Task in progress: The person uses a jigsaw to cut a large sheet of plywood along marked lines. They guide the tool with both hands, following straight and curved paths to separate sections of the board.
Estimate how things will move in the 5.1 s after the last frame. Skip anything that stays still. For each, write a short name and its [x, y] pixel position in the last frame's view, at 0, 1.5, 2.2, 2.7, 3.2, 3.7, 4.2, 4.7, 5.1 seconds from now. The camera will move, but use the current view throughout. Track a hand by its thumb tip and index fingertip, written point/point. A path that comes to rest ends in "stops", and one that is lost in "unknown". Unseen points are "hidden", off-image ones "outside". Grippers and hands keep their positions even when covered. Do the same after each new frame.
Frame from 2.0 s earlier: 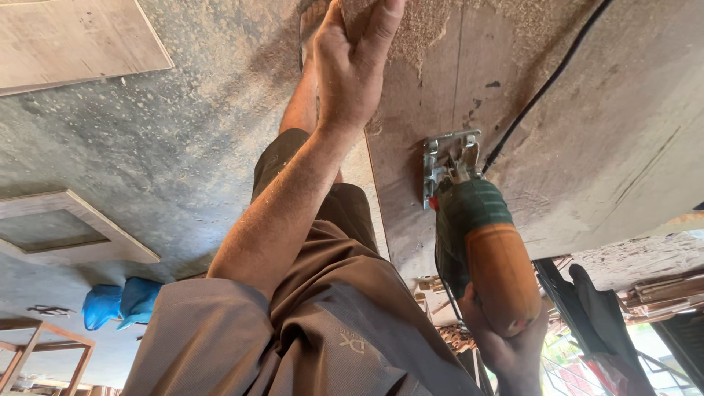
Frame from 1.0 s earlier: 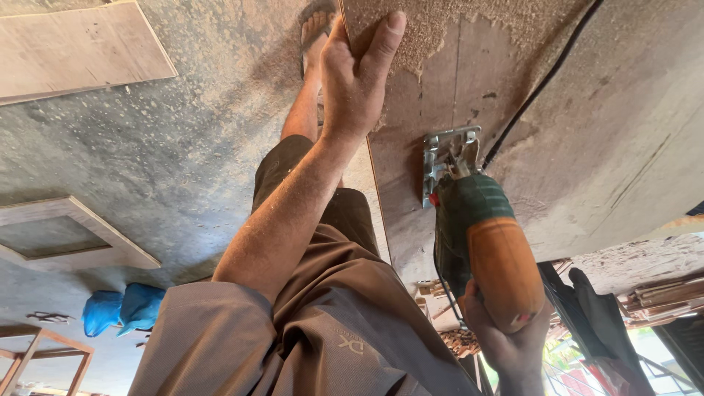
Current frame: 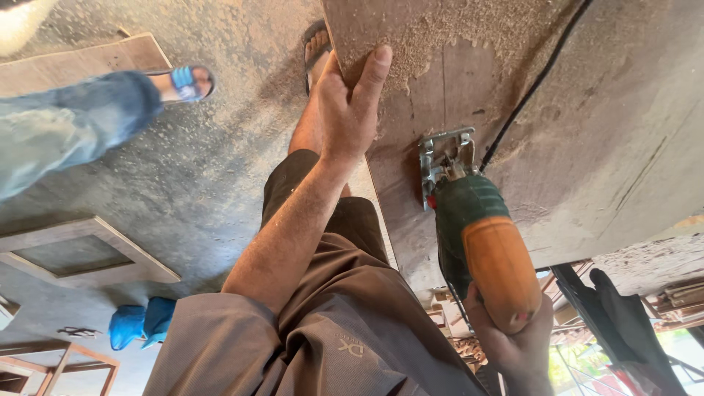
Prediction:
green and orange jigsaw: [477, 229] [476, 224] [473, 224] [471, 224] [466, 224] [468, 222] [474, 209] [478, 201] [472, 221]
large plywood sheet with cuts: [533, 130] [530, 127] [532, 130] [530, 133] [520, 137] [528, 135] [536, 137] [549, 141] [543, 150]
left hand: [380, 59]/[380, 55] [392, 78]/[391, 80] [393, 94]/[391, 86] [393, 104]/[388, 89] [391, 109]/[387, 111] [391, 116]/[388, 106] [398, 108]/[391, 104] [386, 53]/[375, 51] [392, 38]/[383, 43]
right hand: [473, 296]/[476, 285] [470, 283]/[479, 278] [472, 291]/[474, 285] [468, 291]/[473, 287] [464, 293]/[469, 284] [466, 290]/[472, 280] [469, 266]/[472, 258] [472, 242]/[478, 228] [467, 282]/[468, 272]

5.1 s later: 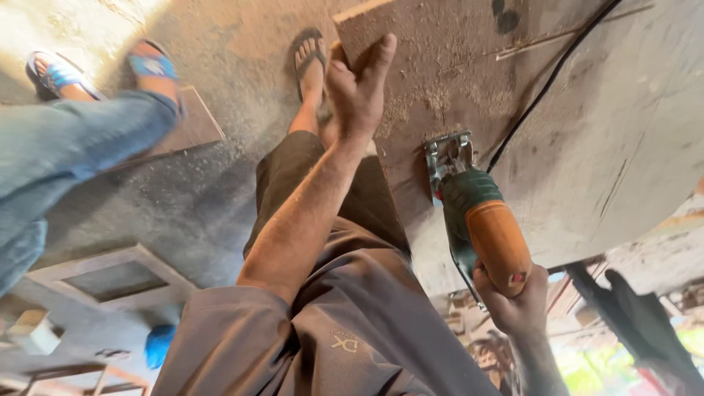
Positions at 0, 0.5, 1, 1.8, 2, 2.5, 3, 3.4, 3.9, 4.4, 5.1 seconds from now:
large plywood sheet with cuts: [539, 141] [539, 138] [526, 135] [523, 135] [522, 133] [523, 130] [524, 129] [527, 126] [530, 120] [537, 118] [530, 117]
left hand: [387, 53]/[380, 58] [373, 42]/[368, 52] [384, 46]/[378, 66] [387, 57]/[383, 58] [389, 57]/[385, 61] [391, 59]/[388, 69] [391, 66]/[384, 74] [393, 69]/[388, 80] [394, 66]/[387, 74] [393, 72]/[388, 76] [395, 77]/[383, 70]
right hand: [480, 274]/[481, 265] [472, 267]/[478, 257] [479, 279]/[482, 273] [483, 279]/[487, 274] [484, 277]/[488, 273] [486, 276]/[490, 273] [487, 274]/[493, 270] [488, 271]/[492, 264] [489, 269]/[493, 262] [490, 275]/[489, 264] [490, 272]/[496, 267]

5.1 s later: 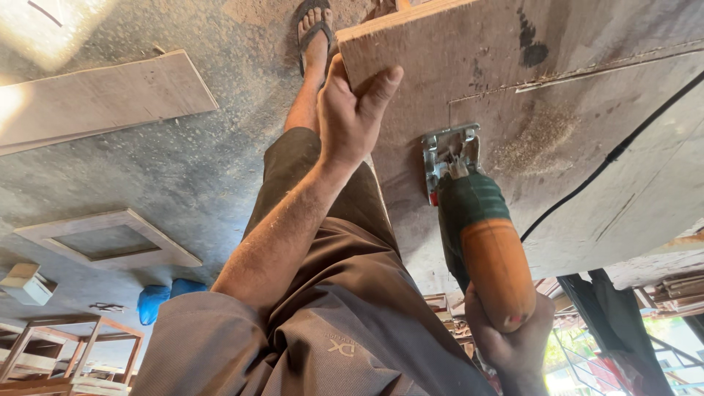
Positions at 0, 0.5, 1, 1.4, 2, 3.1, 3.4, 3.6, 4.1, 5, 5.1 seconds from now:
green and orange jigsaw: [479, 225] [470, 225] [464, 226] [463, 229] [465, 227] [460, 228] [459, 227] [458, 226] [449, 220] [465, 329] [441, 325]
large plywood sheet with cuts: [537, 141] [532, 149] [524, 157] [521, 162] [527, 167] [522, 173] [521, 174] [521, 175] [525, 169] [490, 111] [491, 96]
left hand: [393, 78]/[381, 63] [392, 86]/[385, 85] [389, 94]/[380, 86] [390, 100]/[380, 97] [392, 109]/[381, 100] [387, 121]/[377, 111] [384, 125]/[377, 115] [382, 127]/[374, 115] [365, 93]/[363, 96] outside outside
right hand: [470, 295]/[476, 289] [466, 298]/[472, 287] [463, 296]/[471, 285] [464, 299]/[474, 283] [463, 297]/[475, 280] [458, 296]/[468, 276] [457, 295]/[467, 276] [455, 294]/[465, 277] [439, 291]/[448, 268] [427, 364]/[440, 346] [408, 360]/[417, 342]

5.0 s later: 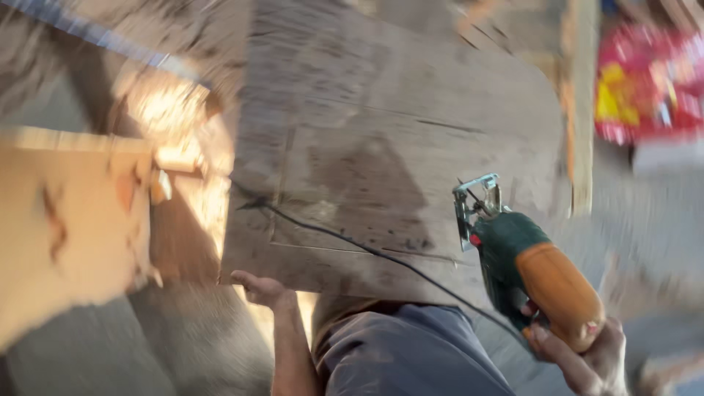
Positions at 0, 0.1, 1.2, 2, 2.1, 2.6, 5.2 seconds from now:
green and orange jigsaw: [526, 270] [500, 296] outside outside outside outside [405, 370]
large plywood sheet with cuts: [396, 160] [385, 159] [347, 175] [414, 147] [452, 152] [536, 228] hidden
black power cord: [368, 250] [368, 250] [368, 250] [368, 250] [368, 250] [471, 186] hidden
left hand: [222, 268]/[248, 266] [213, 229]/[228, 245] [185, 158]/[186, 194] [252, 57]/[239, 63] [306, 10]/[260, 4] outside unknown
right hand: [538, 332]/[536, 304] [504, 353]/[508, 329] outside outside outside outside [390, 388]/[393, 382]

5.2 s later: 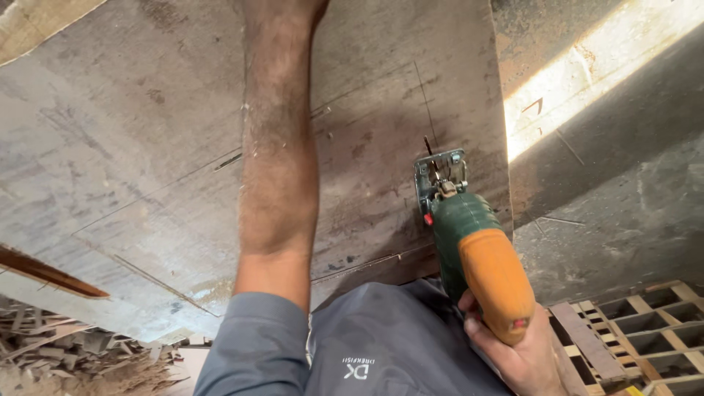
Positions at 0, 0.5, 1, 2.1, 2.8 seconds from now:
green and orange jigsaw: [473, 247] [484, 263] [486, 259] [490, 252] [484, 245]
large plywood sheet with cuts: hidden hidden [246, 148] hidden [229, 135]
right hand: [475, 324]/[473, 307] [487, 341]/[488, 320] [486, 334]/[485, 314] [490, 331]/[492, 302] [487, 329]/[486, 303]

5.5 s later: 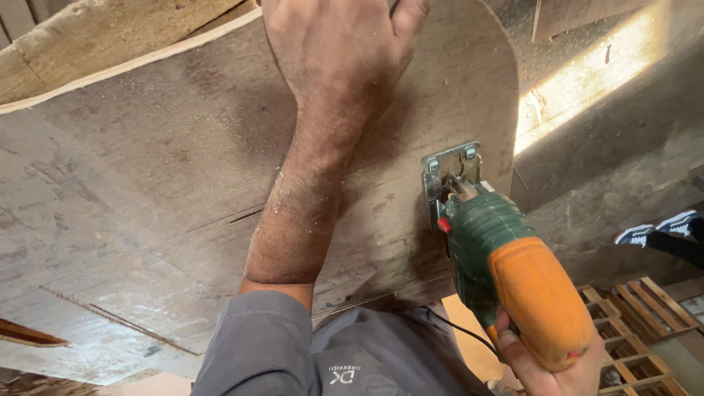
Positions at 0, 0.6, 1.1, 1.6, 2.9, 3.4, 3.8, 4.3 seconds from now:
green and orange jigsaw: [504, 253] [510, 245] [520, 239] [524, 232] [663, 378] outside outside outside
large plywood sheet with cuts: [259, 196] [253, 195] [249, 198] [245, 197] [224, 287] [272, 344] stops
black power cord: [462, 330] [462, 330] [462, 330] [462, 330] [462, 330] [564, 271] [479, 266] [381, 320]
left hand: outside/[375, 3] outside outside outside [418, 57]/[390, 31] [494, 273]/[482, 258] [401, 288]/[396, 292] [374, 307]/[369, 307]
right hand: [506, 335]/[510, 303] [513, 327]/[521, 287] [519, 325]/[536, 277] [518, 320]/[525, 279] outside/[625, 342] outside outside outside

